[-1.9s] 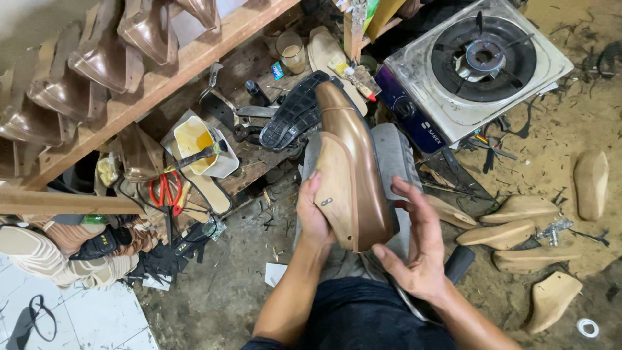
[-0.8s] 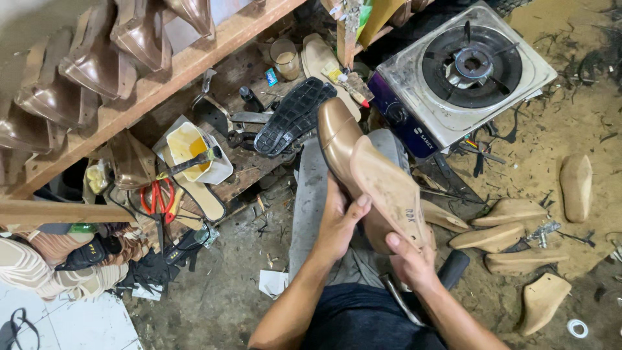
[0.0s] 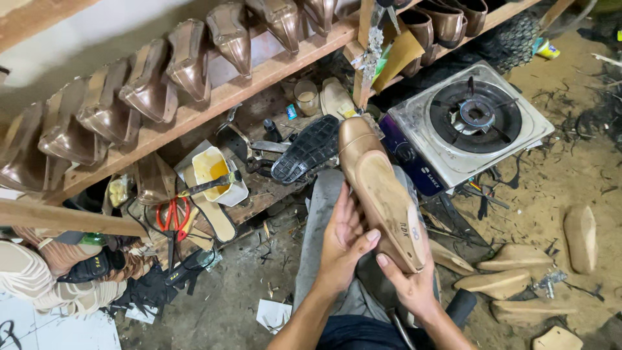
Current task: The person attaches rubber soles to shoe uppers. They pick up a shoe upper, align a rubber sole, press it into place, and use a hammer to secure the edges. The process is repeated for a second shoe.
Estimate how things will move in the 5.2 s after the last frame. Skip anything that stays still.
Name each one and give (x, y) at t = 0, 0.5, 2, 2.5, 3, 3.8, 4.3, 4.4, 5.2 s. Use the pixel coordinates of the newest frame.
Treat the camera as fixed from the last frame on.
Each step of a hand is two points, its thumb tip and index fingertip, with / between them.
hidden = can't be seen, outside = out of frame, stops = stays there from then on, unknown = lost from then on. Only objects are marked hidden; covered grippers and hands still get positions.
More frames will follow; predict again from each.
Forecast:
bronze shoe with black sole on a last: (381, 194) (219, 156) hidden hidden hidden hidden hidden hidden hidden
bronze shoe upper on a last: hidden hidden hidden hidden hidden (504, 173) (438, 192) stops
black-handled metal hammer: (449, 319) (449, 319) (449, 319) (449, 319) (449, 319) (449, 319) (487, 349) (491, 331) (491, 191)
left hand: (382, 234)/(349, 183) (255, 257)/(201, 239) unknown
right hand: (379, 259)/(407, 216) (357, 272)/(372, 231) (414, 251)/(409, 234) (425, 247)/(420, 229) (455, 216)/(451, 190) (486, 199)/(497, 159) (519, 338)/(490, 314) (521, 338)/(490, 309) (474, 214)/(475, 204)

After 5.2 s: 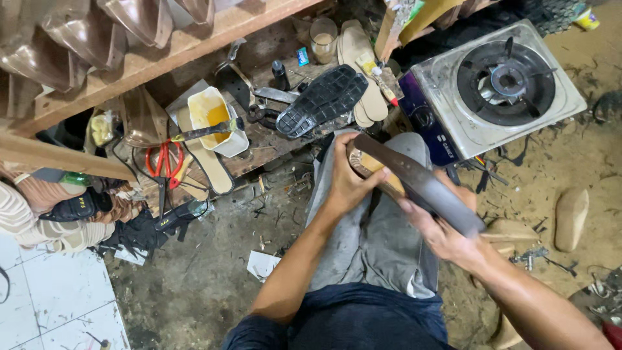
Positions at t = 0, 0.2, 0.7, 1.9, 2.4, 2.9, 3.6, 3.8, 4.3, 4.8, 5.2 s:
bronze shoe upper on a last: (387, 178) (388, 164) (379, 181) (395, 173) (392, 171) (390, 168) (366, 176) (381, 173) (362, 182) stops
black rubber sole: (322, 101) (322, 101) (322, 101) (322, 101) (322, 101) (322, 101) (322, 101) (322, 101) (314, 84) (353, 78) (445, 81)
black-handled metal hammer: (423, 190) (389, 192) (413, 194) (410, 226) (399, 209) (379, 187) (408, 293) stops
left hand: (386, 173)/(361, 138) (384, 172)/(357, 139) (379, 177)/(350, 143) (380, 169)/(352, 134) (377, 164)/(346, 130) (370, 166)/(345, 129) (396, 217)/(416, 185) (399, 177)/(387, 134) (295, 107)/(298, 86) (328, 111)/(335, 90) (356, 140)/(355, 124)
right hand: (402, 210)/(409, 200) (385, 218)/(398, 199) (391, 206)/(393, 197) (386, 210)/(393, 200) (378, 205)/(388, 199) (370, 205)/(380, 199) (424, 263)/(430, 257) (450, 190)/(440, 197) (397, 185)/(392, 191) (385, 149)/(380, 138) (453, 106)/(458, 90)

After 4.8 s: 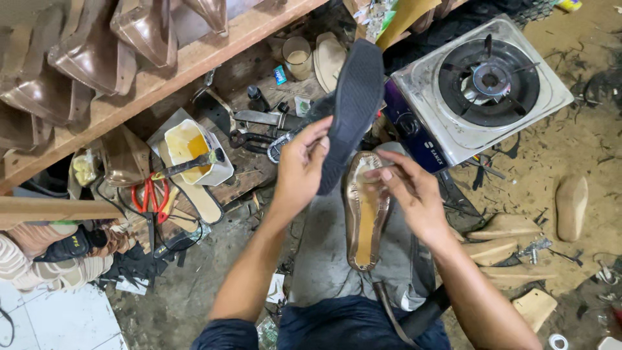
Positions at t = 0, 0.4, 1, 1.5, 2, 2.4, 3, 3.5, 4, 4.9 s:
bronze shoe upper on a last: (366, 211) (366, 211) (376, 211) (372, 211) (366, 213) (321, 165) (316, 166) (327, 171) (323, 172) (307, 167)
black rubber sole: (350, 115) (443, 111) (494, 66) (531, 33) (543, 67) (569, 81) (549, 83) (585, 130) (527, 127) (342, 199)
left hand: (327, 141)/(332, 119) (358, 163)/(355, 147) (378, 203)/(372, 184) (375, 201)/(369, 183) (363, 198)/(359, 175) (312, 163)/(292, 137) (309, 165)/(285, 138) (324, 170)/(300, 144) (327, 169)/(295, 124) (335, 173)/(318, 134)
right hand: (389, 175)/(382, 162) (454, 124)/(457, 107) unknown

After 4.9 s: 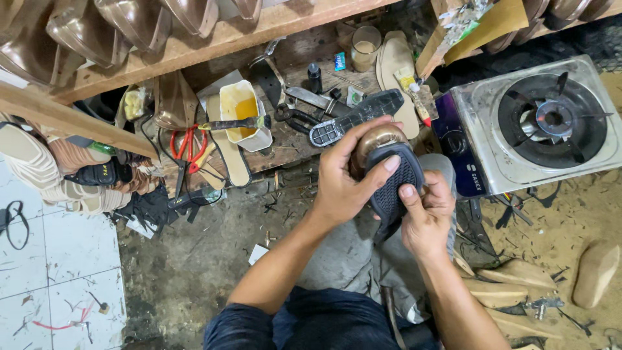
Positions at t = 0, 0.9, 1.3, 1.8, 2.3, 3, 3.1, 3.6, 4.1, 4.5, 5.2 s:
bronze shoe upper on a last: (374, 146) (374, 145) (371, 155) (356, 171) (344, 171) (334, 160) (333, 161) (341, 152) (334, 178) (331, 171) (389, 165)
black rubber sole: (396, 187) (393, 184) (385, 190) (367, 204) (349, 204) (331, 188) (330, 189) (332, 178) (330, 159) (335, 153) (389, 184)
left hand: (395, 160)/(388, 119) (389, 156)/(388, 124) (379, 163)/(384, 134) (373, 187)/(370, 155) (341, 173)/(343, 157) (307, 150)/(313, 139) (308, 150)/(312, 139) (324, 164)/(315, 136) (317, 141)/(310, 121) (320, 128)/(313, 111) (360, 174)/(341, 153)
right hand: (406, 187)/(409, 180) (403, 187)/(404, 179) (394, 191)/(397, 185) (375, 203)/(378, 198) (357, 203)/(360, 196) (348, 194)/(351, 203) (348, 193)/(353, 204) (348, 189)/(354, 197) (343, 162)/(342, 173) (347, 152)/(344, 162) (437, 223)/(421, 210)

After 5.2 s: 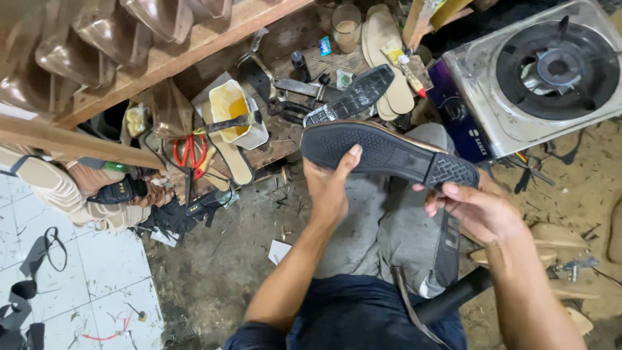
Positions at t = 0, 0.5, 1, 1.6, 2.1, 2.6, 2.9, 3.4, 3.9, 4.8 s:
bronze shoe upper on a last: (387, 136) (389, 221) (402, 198) (404, 189) (404, 187) (408, 186) (403, 210) (411, 176) (416, 158) (396, 157)
black rubber sole: (389, 156) (402, 252) (394, 243) (396, 229) (398, 225) (397, 223) (392, 249) (421, 210) (398, 187) (387, 177)
left hand: (358, 150)/(337, 132) (388, 284)/(372, 260) (391, 219)/(387, 204) (396, 204)/(390, 194) (396, 200)/(389, 189) (400, 206)/(397, 173) (410, 234)/(397, 185) (419, 204)/(399, 158) (396, 193)/(394, 158) (377, 177)/(365, 152)
right hand: (443, 187)/(425, 176) (413, 235)/(429, 213) (408, 231)/(420, 216) (412, 218)/(421, 211) (410, 220)/(420, 212) (408, 215)/(444, 156) (411, 244)/(447, 173) (410, 228)/(456, 181) (398, 194)/(405, 177) (392, 182)/(402, 173)

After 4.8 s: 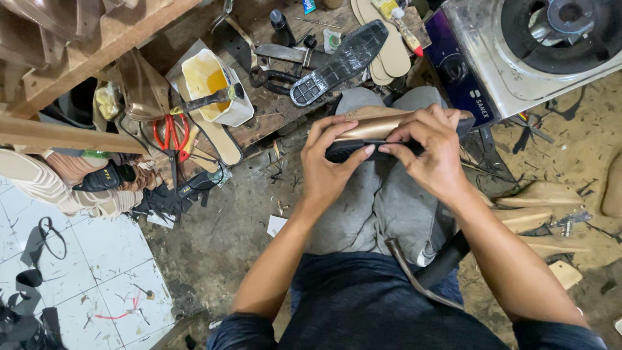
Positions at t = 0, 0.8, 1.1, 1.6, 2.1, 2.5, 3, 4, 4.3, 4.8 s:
bronze shoe upper on a last: (389, 126) (389, 128) (391, 128) (393, 133) (389, 133) (388, 135) (389, 137) (399, 137) (394, 134) (417, 120)
black rubber sole: (379, 149) (384, 149) (389, 147) (402, 148) (403, 146) (408, 149) (406, 146) (410, 152) (407, 145) (415, 138)
left hand: (368, 149)/(354, 122) (386, 154)/(379, 118) (388, 150)/(381, 123) (414, 157)/(415, 113) (408, 150)/(411, 114) (420, 156)/(422, 116) (426, 147)/(428, 115) (433, 149)/(432, 122) (434, 142)/(432, 114) (403, 148)/(398, 97)
right hand: (385, 153)/(396, 143) (404, 153)/(414, 144) (405, 155)/(417, 138) (425, 152)/(432, 146) (425, 153)/(430, 138) (439, 152)/(446, 140) (437, 146)/(451, 130) (442, 152)/(442, 127) (439, 139)/(445, 108) (412, 157)/(443, 85)

